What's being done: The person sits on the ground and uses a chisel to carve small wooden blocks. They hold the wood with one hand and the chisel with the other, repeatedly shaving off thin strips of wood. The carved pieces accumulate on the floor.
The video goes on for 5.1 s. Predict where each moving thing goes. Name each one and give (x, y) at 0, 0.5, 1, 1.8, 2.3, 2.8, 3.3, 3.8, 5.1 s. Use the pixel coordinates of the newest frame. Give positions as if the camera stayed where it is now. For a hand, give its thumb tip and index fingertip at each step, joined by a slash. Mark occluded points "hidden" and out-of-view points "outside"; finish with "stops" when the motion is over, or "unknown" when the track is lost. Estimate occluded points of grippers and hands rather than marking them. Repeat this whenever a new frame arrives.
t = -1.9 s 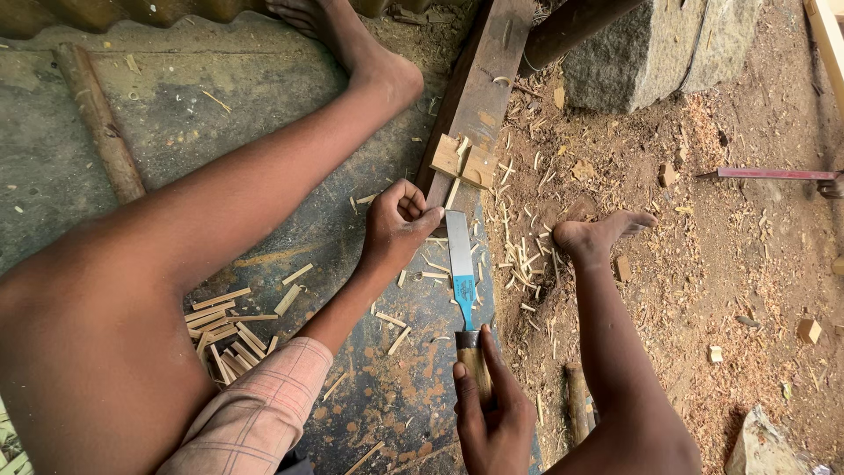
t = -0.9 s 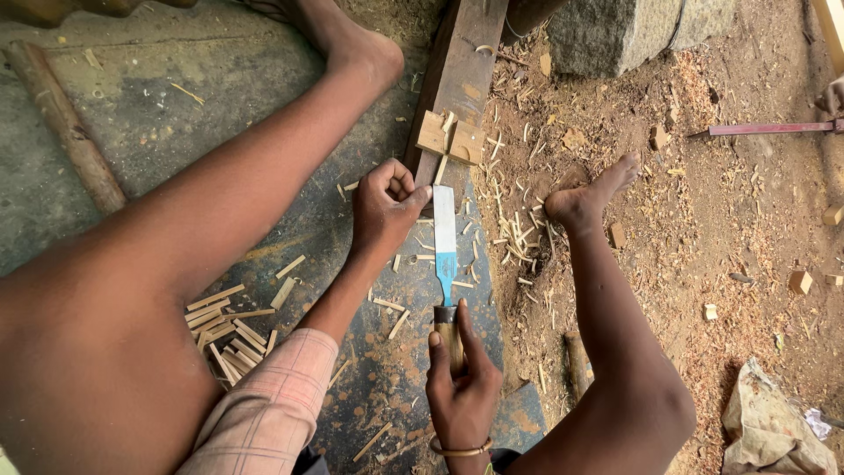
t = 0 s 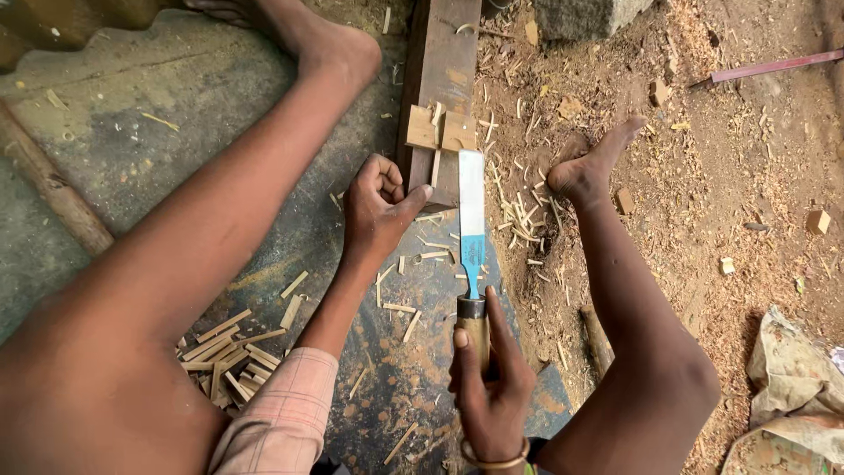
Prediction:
blue chisel with wooden handle: (472, 264) (461, 265) (456, 265) (440, 245) (480, 244) (464, 271) (463, 269) (463, 268) (473, 273)
thin wooden strip: (435, 169) (434, 156) (432, 155) (429, 152) (434, 165) (432, 162) stops
right hand: (462, 336)/(492, 294) (466, 336)/(485, 288) (458, 336)/(478, 294) (432, 306)/(454, 270) (472, 303)/(492, 263) (461, 340)/(490, 294) (468, 337)/(490, 299) (464, 331)/(488, 294) (483, 337)/(505, 300)

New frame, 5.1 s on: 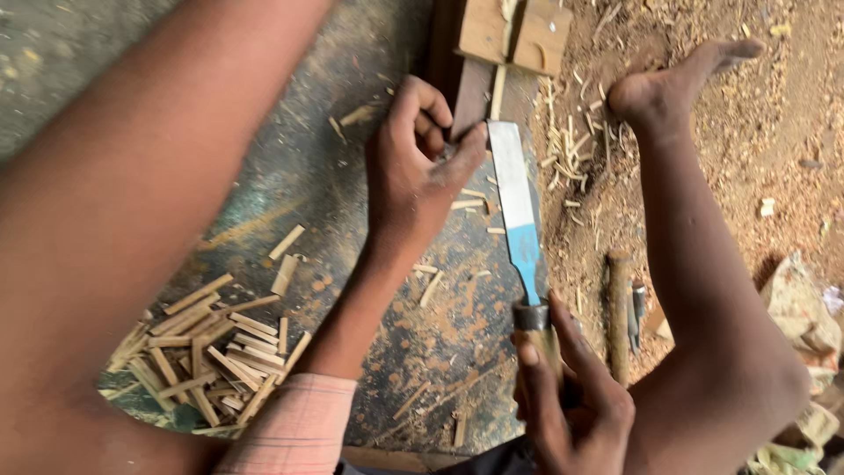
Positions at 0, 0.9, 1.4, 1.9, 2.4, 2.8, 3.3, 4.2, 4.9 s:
blue chisel with wooden handle: (525, 259) (517, 240) (507, 245) (492, 204) (521, 217) (524, 244) (507, 238) (496, 221) (516, 243)
thin wooden strip: (498, 92) (499, 94) (496, 72) (496, 77) (497, 82) (489, 95) (496, 79) (478, 68) (485, 80)
left hand: (478, 129)/(447, 129) (484, 132)/(447, 133) (478, 118)/(440, 120) (469, 121)/(434, 125) (478, 112)/(445, 98) (484, 127)/(477, 112) (477, 121)/(471, 112) (459, 109)/(430, 107) (461, 112)/(439, 108)
right hand: (532, 348)/(561, 298) (511, 322)/(541, 277) (505, 330)/(532, 279) (485, 288)/(518, 245) (501, 309)/(542, 253) (513, 323)/(544, 271) (500, 321)/(528, 270) (485, 293)/(517, 242) (517, 323)/(536, 271)

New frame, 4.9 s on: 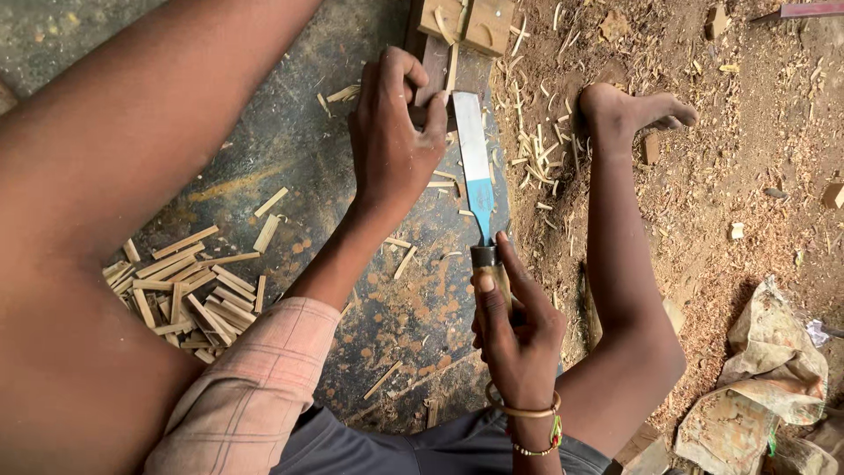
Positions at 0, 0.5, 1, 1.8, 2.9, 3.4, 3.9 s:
blue chisel with wooden handle: (481, 210) (474, 204) (453, 170) (517, 252) (503, 245) (479, 214) (478, 211)
left hand: (435, 97)/(415, 89) (432, 92)/(408, 86) (432, 95)/(404, 74) (450, 98)/(449, 87) (435, 94)/(437, 89) (435, 103)/(434, 100) (437, 97)/(414, 105)
right hand: (482, 279)/(501, 238) (473, 270)/(493, 232) (446, 232)/(465, 193) (509, 307)/(526, 271) (496, 302)/(513, 268) (482, 283)/(503, 239) (488, 281)/(504, 237)

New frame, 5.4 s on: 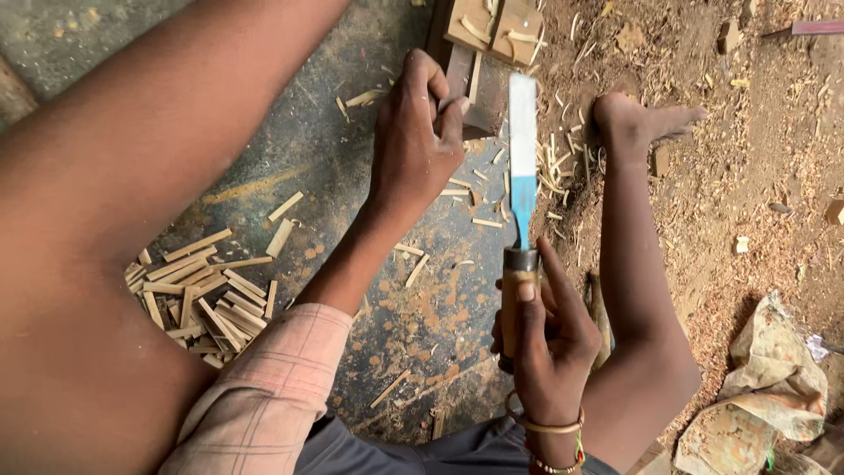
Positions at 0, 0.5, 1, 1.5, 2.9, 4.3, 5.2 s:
blue chisel with wooden handle: (522, 211) (499, 230) (512, 230) (521, 224) (511, 222) (483, 194) (466, 189)
thin wooden strip: (475, 78) (466, 76) (466, 75) hidden (458, 93) (448, 74) hidden
left hand: (458, 99)/(437, 96) (462, 103)/(459, 97) (466, 105)/(460, 78) (448, 92)/(456, 79) (448, 99)/(445, 83) (440, 85)/(415, 68) unknown
right hand: (526, 285)/(548, 237) (506, 300)/(522, 258) (516, 296)/(534, 257) (527, 291)/(545, 253) (519, 292)/(537, 252) (482, 267)/(506, 224) (466, 259)/(491, 219)

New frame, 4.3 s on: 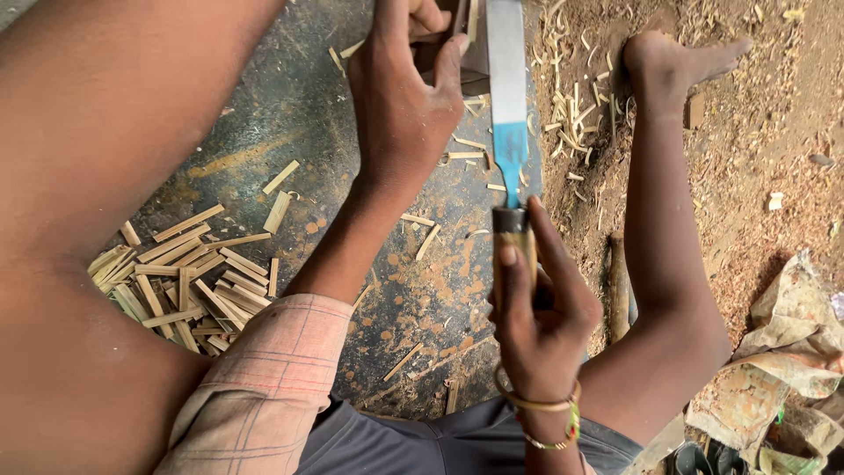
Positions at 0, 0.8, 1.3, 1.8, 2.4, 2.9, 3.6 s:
blue chisel with wooden handle: (510, 162) (490, 157) (482, 137) (637, 198) (490, 264) (495, 261) (511, 274)
thin wooden strip: (472, 18) hidden hidden hidden (538, 4) (719, 190) (546, 189)
right hand: (507, 244)/(536, 196) (489, 235)/(518, 190) (475, 215)/(504, 166) (608, 281)/(642, 238) (483, 324)/(517, 278) (490, 318)/(514, 274) (502, 327)/(529, 282)

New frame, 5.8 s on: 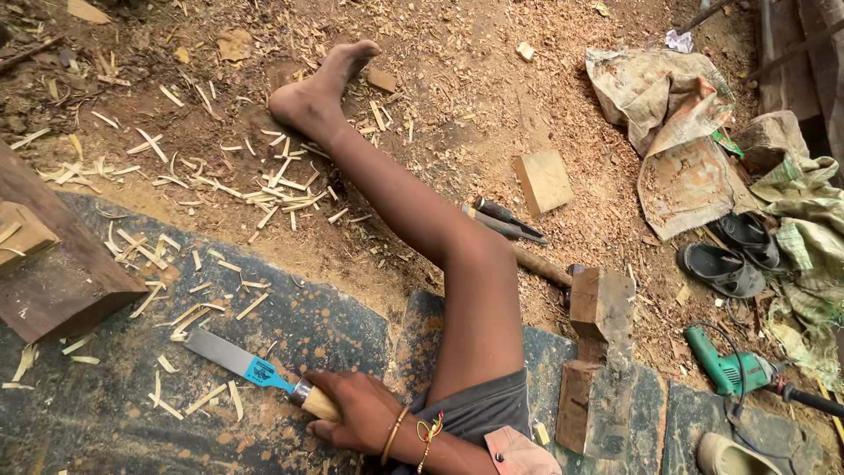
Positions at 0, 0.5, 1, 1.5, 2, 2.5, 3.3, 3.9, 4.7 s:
blue chisel with wooden handle: (273, 379) (267, 367) (280, 362) (275, 362) (271, 358) (269, 357) (163, 345) (154, 359) (89, 326)
thin wooden strip: hidden (103, 434) (30, 283) (33, 268) (21, 270) (31, 264) (27, 273) (29, 268) hidden
right hand: (313, 428)/(305, 375) (305, 422)/(306, 365) (310, 419)/(313, 362) (304, 417)/(310, 363) (299, 417)/(304, 361) (297, 411)/(301, 357) (214, 404)/(205, 347) (206, 410)/(184, 360) (151, 382)/(136, 329)

